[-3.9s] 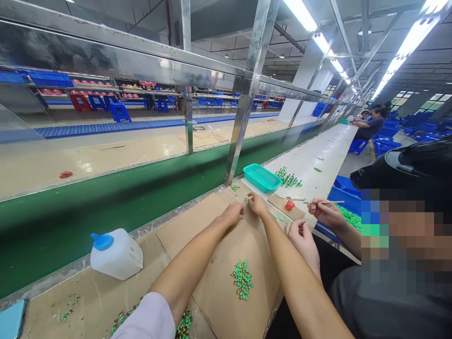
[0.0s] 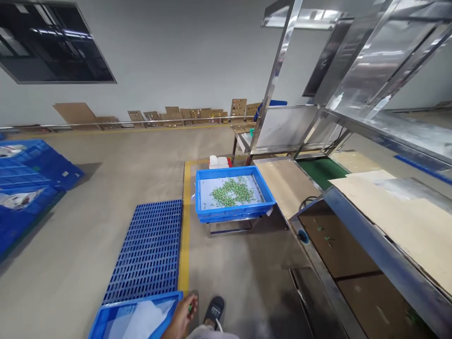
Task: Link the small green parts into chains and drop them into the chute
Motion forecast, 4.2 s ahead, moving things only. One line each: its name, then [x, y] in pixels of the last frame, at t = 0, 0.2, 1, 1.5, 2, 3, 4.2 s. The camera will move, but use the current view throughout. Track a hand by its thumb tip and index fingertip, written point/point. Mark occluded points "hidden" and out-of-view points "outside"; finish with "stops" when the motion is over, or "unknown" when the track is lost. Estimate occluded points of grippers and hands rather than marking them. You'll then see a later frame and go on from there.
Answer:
small handful of linked green parts: [191, 308] [188, 281] [218, 194] [213, 190] [214, 190] hidden hidden
left hand: [196, 292]/[197, 299] [192, 264]/[193, 269] [219, 189]/[219, 192] [215, 188]/[215, 189] [216, 188]/[216, 189] [223, 200]/[224, 203] [223, 201]/[223, 204]

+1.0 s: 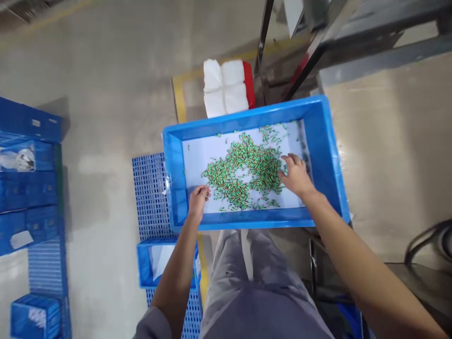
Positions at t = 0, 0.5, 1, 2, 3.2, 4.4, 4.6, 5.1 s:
small handful of linked green parts: [206, 194] [199, 173] [200, 173] hidden hidden hidden hidden hidden
left hand: [206, 183]/[207, 186] [203, 167]/[203, 168] [204, 170]/[206, 170] [215, 205]/[219, 208] [216, 208]/[216, 216] stops
right hand: [274, 167]/[279, 156] [263, 164]/[269, 152] [256, 164]/[254, 160] [257, 205]/[258, 210] stops

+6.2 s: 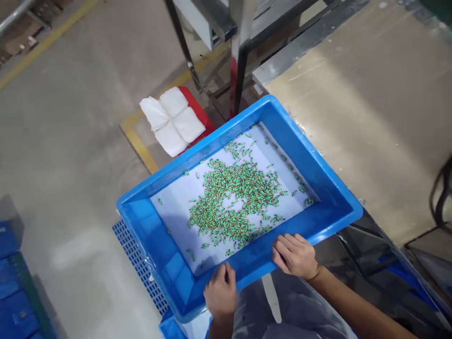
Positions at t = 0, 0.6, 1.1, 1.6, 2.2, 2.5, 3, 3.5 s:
blue plastic bin with flat liner and green parts: [237, 202] [237, 202] [237, 202] [237, 202] [237, 202] [237, 202] [245, 214] [240, 215]
single short green chain: hidden hidden hidden [309, 191] [345, 207] [332, 207] hidden hidden
left hand: [223, 267]/[227, 276] [227, 262]/[230, 268] [226, 261]/[230, 270] [226, 263]/[230, 271] [227, 263]/[230, 271] [223, 268]/[228, 274] [221, 273]/[228, 277] [220, 276]/[226, 283]
right hand: [272, 244]/[274, 251] [271, 241]/[278, 243] [301, 197]/[303, 190] [298, 191]/[299, 191] [356, 209]/[326, 209] [343, 211]/[331, 207] [323, 228]/[322, 222] [319, 236]/[322, 227]

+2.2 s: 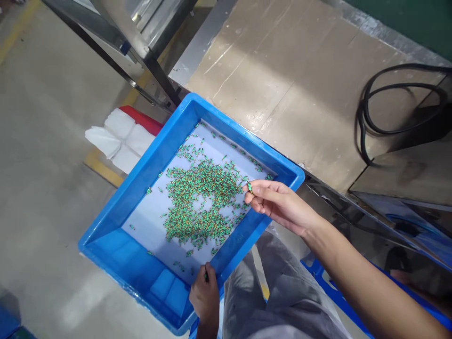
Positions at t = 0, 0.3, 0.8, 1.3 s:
blue plastic bin with flat liner and green parts: [192, 209] [192, 209] [203, 215] [198, 218]
left hand: [204, 267]/[211, 273] [202, 273]/[209, 276] [200, 278]/[207, 280] [197, 283]/[205, 287]
right hand: [248, 188]/[242, 192] [256, 190]/[260, 186] [260, 207]/[269, 198] [261, 215]/[268, 204]

